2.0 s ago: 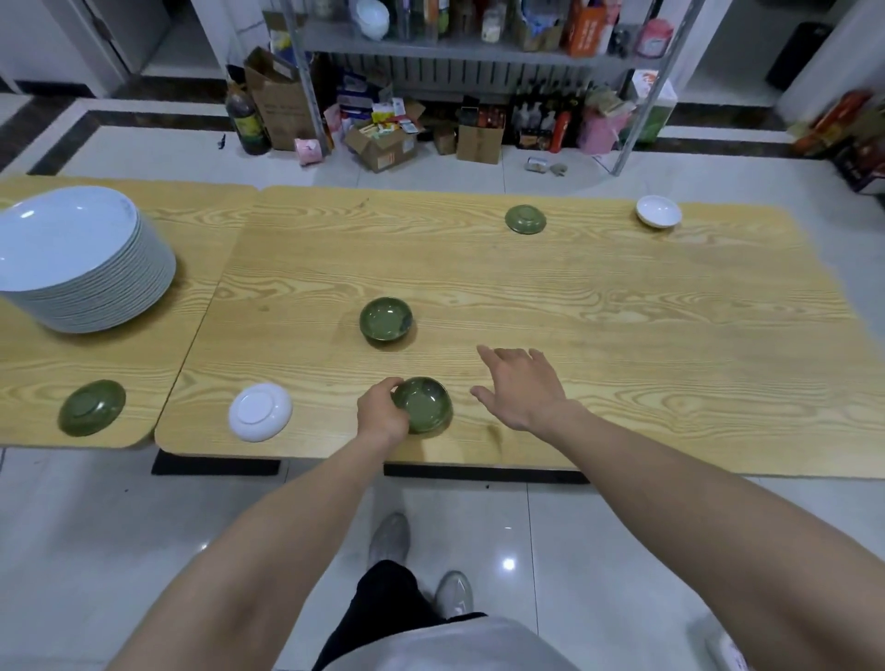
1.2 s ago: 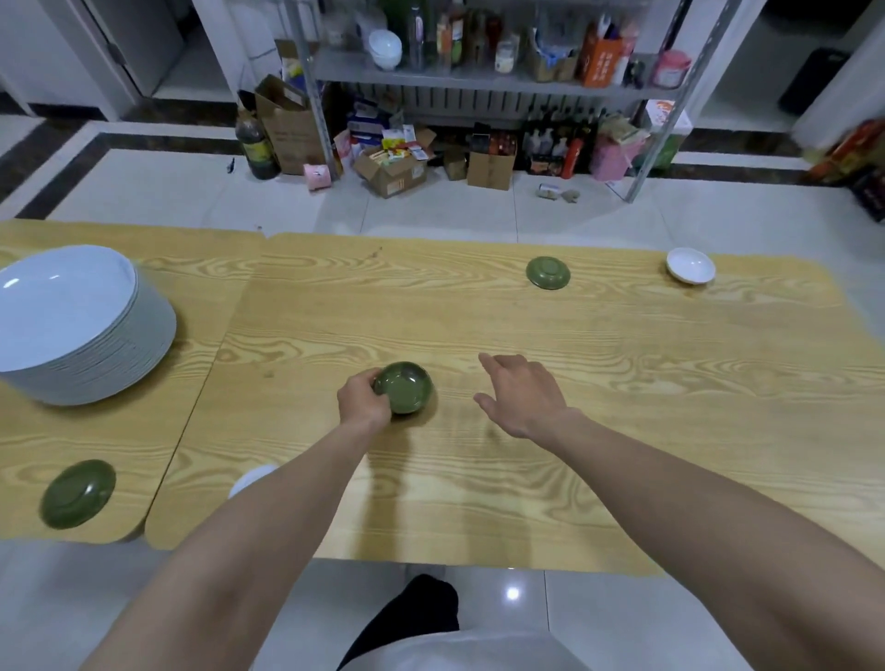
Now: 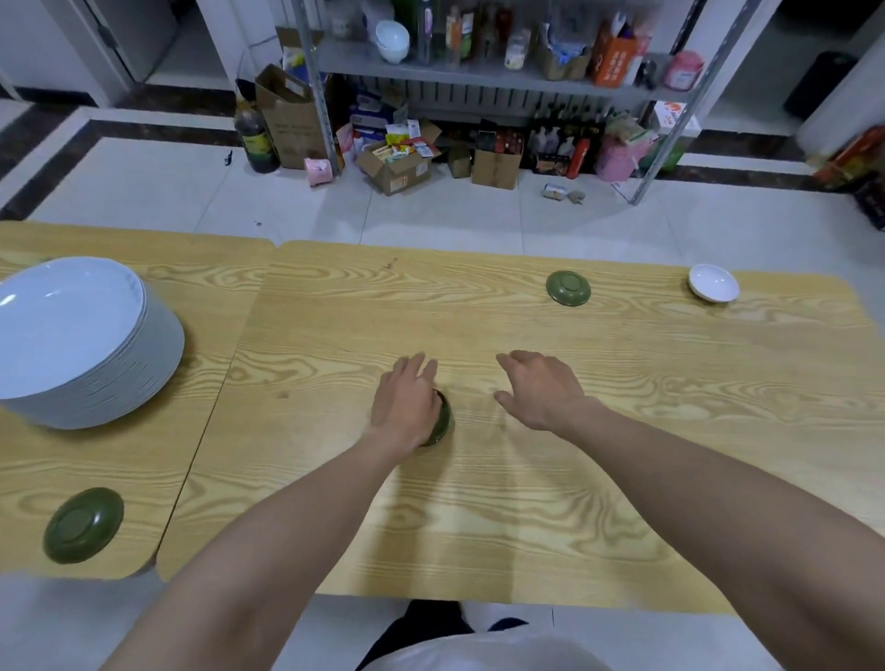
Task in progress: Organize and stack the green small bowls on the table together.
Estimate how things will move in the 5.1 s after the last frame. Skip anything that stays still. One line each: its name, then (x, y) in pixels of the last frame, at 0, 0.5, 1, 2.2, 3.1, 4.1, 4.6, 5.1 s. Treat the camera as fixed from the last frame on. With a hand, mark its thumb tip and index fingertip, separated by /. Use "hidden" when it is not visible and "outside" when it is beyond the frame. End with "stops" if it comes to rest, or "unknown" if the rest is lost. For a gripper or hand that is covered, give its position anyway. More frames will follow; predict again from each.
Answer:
small green bowl: (567, 288) (567, 288) (567, 288) (569, 286) (576, 324) stops
left hand: (432, 387)/(429, 356) (566, 320)/(557, 282) (615, 305)/(596, 274) (572, 278)/(551, 283) (562, 327)/(563, 307) (581, 289)/(557, 262) (516, 320)/(478, 286) (273, 460)/(230, 418)
right hand: (495, 388)/(502, 356) (611, 330)/(619, 287) (653, 316)/(653, 276) (574, 281)/(589, 294) (588, 343)/(586, 337) (605, 304)/(601, 265) (545, 332)/(538, 280) (334, 460)/(322, 398)

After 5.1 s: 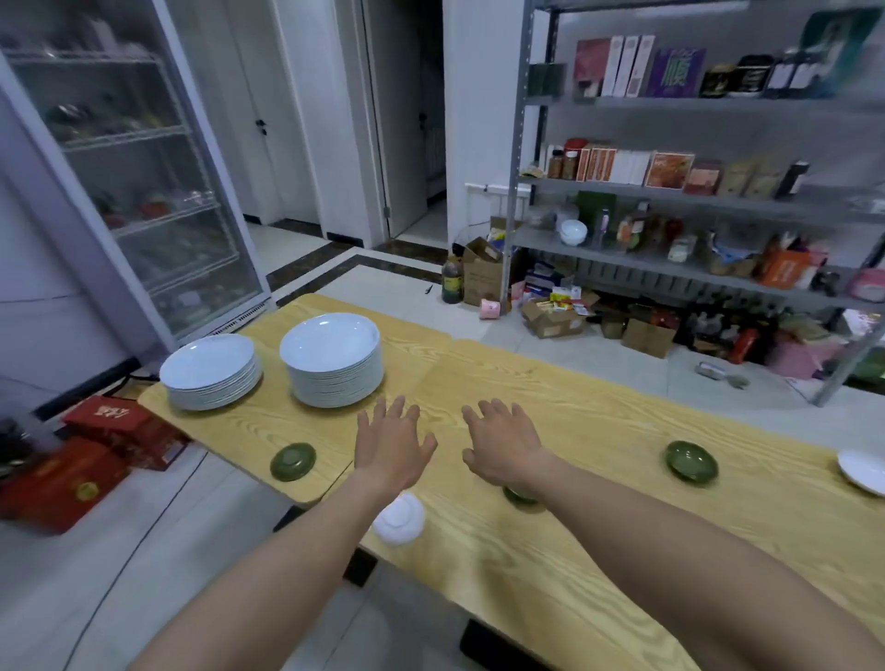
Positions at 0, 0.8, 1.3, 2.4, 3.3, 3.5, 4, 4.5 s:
small green bowl: (292, 461) (292, 461) (288, 457) (305, 445) (362, 441) (392, 431) (531, 454) (682, 506)
left hand: (432, 428)/(415, 401) (292, 435)/(276, 419) (281, 444)/(261, 449) (288, 435)/(285, 439) (332, 424)/(338, 412) (356, 415)/(365, 399) (476, 417)/(480, 395) (616, 455)/(617, 432)
right hand: (465, 444)/(468, 408) (321, 435)/(327, 410) (293, 441)/(322, 432) (304, 453)/(307, 441) (359, 440)/(374, 439) (387, 434)/(400, 434) (531, 467)/(549, 463) (692, 526)/(709, 523)

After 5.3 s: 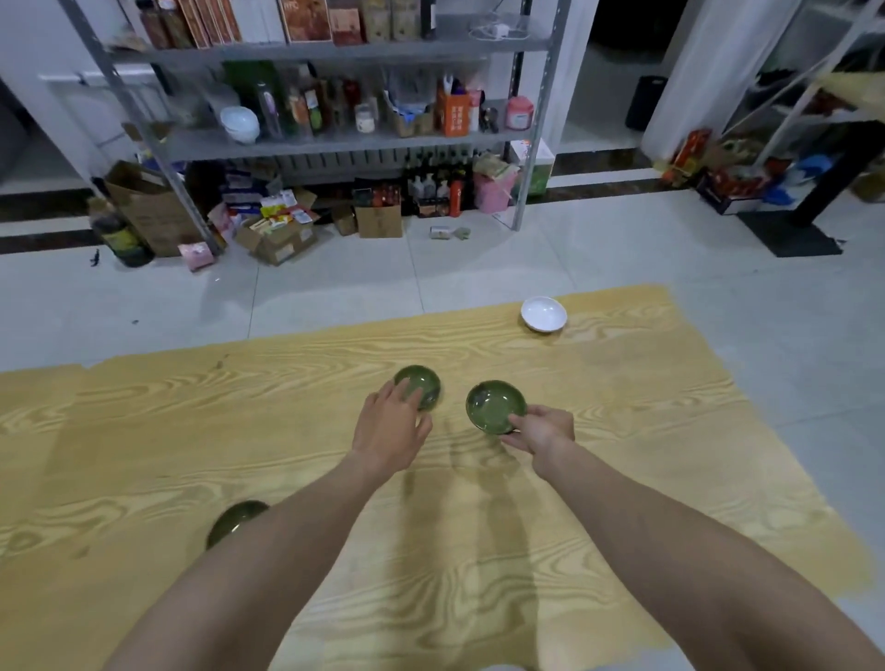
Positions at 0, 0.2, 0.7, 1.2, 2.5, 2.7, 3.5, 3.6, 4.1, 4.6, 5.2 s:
small green bowl: (418, 386) (416, 387) (413, 395) (409, 404) (260, 524) (261, 519) (261, 531) (256, 534) hidden hidden hidden
small green bowl: (495, 407) (498, 396) (490, 389) (479, 394) (346, 503) (341, 511) (262, 524) (254, 529) (246, 535) stops
left hand: (427, 412)/(421, 387) (425, 402)/(415, 386) (412, 403)/(404, 388) (401, 417)/(391, 392) (226, 557)/(206, 537) (225, 552)/(210, 530) (213, 554)/(211, 540) (211, 554)/(213, 540) (204, 558)/(212, 537) (193, 544)/(203, 526) (406, 500)/(389, 449)
right hand: (505, 424)/(516, 410) (511, 411)/(520, 398) (502, 401)/(508, 393) (492, 406)/(499, 394) (361, 521)/(373, 497) (355, 527)/(368, 503) (274, 535)/(291, 512) (265, 535)/(285, 513) (259, 546)/(278, 526) (265, 540)/(285, 524) (463, 510)/(464, 444)

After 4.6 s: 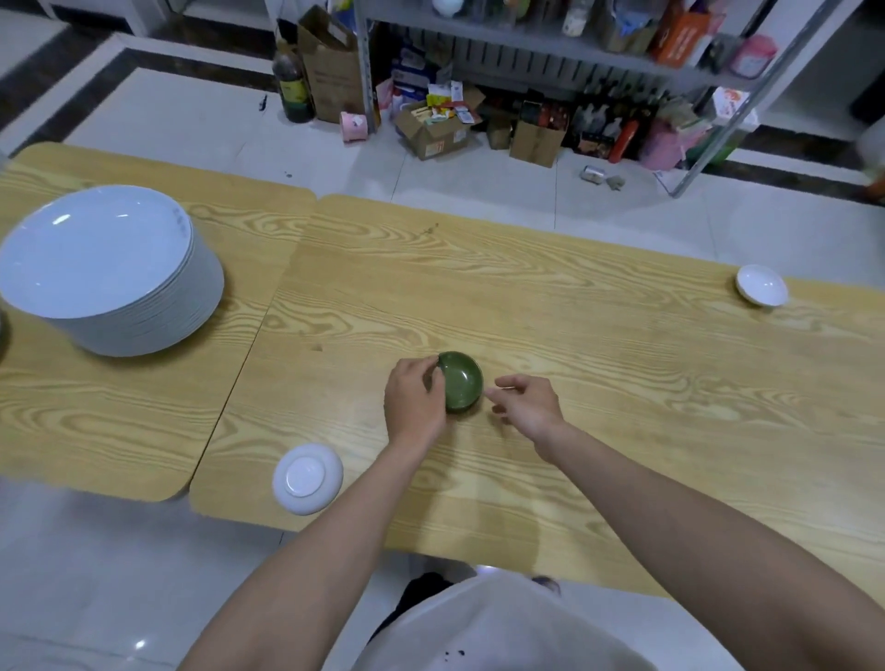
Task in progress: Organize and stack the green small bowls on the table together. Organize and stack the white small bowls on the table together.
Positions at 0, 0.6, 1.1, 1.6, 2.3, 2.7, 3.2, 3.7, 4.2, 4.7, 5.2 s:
small white bowl: (762, 285) (762, 285) (762, 285) (762, 285) (762, 285) (762, 285) (762, 285) (762, 284) (756, 300) (747, 382) (679, 465)
left hand: (434, 367)/(436, 358) (683, 398)/(666, 348) outside outside/(881, 311) (876, 329)/(848, 281) (850, 321)/(824, 282) (792, 303)/(771, 272) (753, 299)/(732, 272) (745, 310)/(722, 279) (736, 389)/(711, 340) (655, 468)/(628, 408)
right hand: (485, 389)/(494, 384) (726, 428)/(737, 371) outside outside outside (882, 342)/outside (816, 304)/(816, 290) (768, 301)/(769, 299) (778, 318)/(791, 303) (781, 414)/(783, 388) (720, 497)/(718, 465)

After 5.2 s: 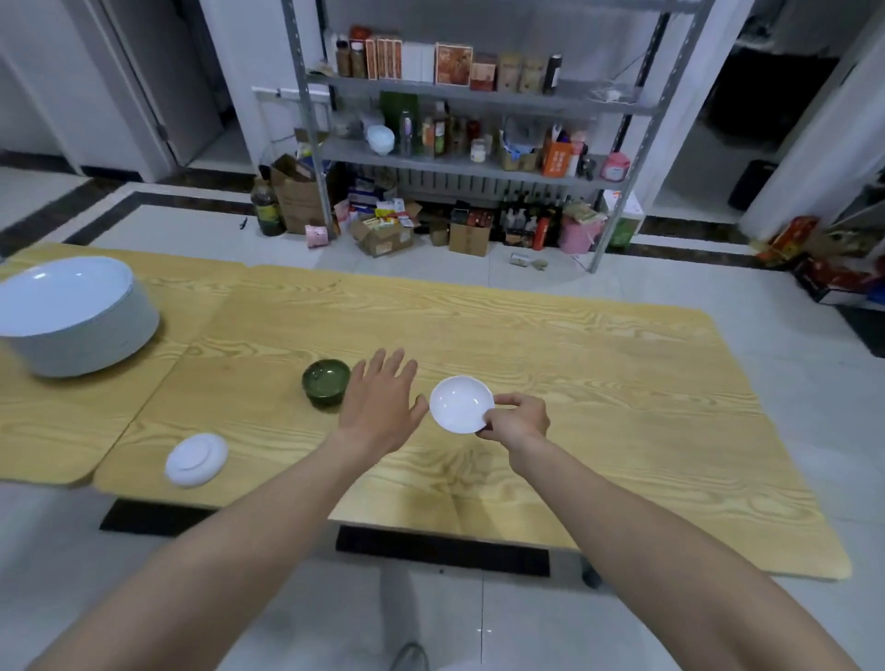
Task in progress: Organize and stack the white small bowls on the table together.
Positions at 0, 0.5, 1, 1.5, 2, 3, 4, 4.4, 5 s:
small white bowl: (462, 404) (420, 442) (401, 452) (398, 452) (390, 451) stops
small white bowl: (196, 459) (196, 459) (196, 459) (196, 459) (196, 459) (196, 459) (198, 460) (203, 435) (246, 432)
left hand: (421, 391)/(410, 358) (360, 432)/(349, 398) (337, 431)/(328, 402) (333, 438)/(324, 408) (323, 446)/(308, 413) (200, 450)/(189, 424) (199, 464)/(177, 462) (187, 460)/(178, 438) (206, 460)/(213, 437)
right hand: (489, 422)/(491, 402) (443, 463)/(449, 444) (421, 471)/(426, 454) (416, 465)/(423, 458) (376, 446)/(380, 418) (238, 453)/(246, 420) (198, 471)/(222, 454) (222, 440)/(217, 437) (269, 442)/(273, 431)

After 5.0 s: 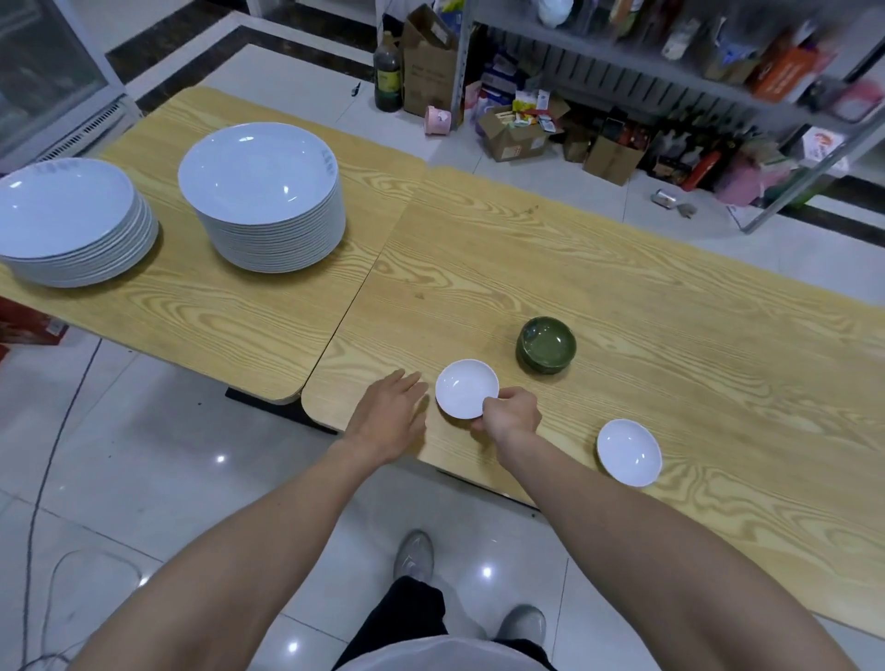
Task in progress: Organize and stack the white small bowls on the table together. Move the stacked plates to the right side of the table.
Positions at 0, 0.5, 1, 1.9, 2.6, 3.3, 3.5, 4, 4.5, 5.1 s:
small white bowl: (629, 452) (629, 452) (629, 452) (632, 437) (691, 378) (677, 367) (676, 369) hidden hidden hidden
small white bowl: (467, 389) (615, 401) (774, 472) (795, 442) (800, 388) (726, 366) (717, 365) (713, 365) (723, 367) (723, 367)
left hand: (423, 410)/(423, 382) (524, 424)/(530, 382) (639, 478)/(641, 431) (605, 455)/(600, 417) (670, 382)/(669, 355) (676, 375)/(682, 357) (680, 374)/(688, 354) (677, 372)/(703, 352) (704, 355)/(694, 339) (839, 243)/(833, 176)
right hand: (495, 409)/(496, 394) (640, 430)/(643, 407) (795, 509)/(781, 473) (817, 478)/(812, 448) (819, 428)/(816, 405) (740, 393)/(751, 378) (729, 393)/(742, 380) (724, 392)/(732, 382) (759, 357)/(755, 342) (877, 273)/outside

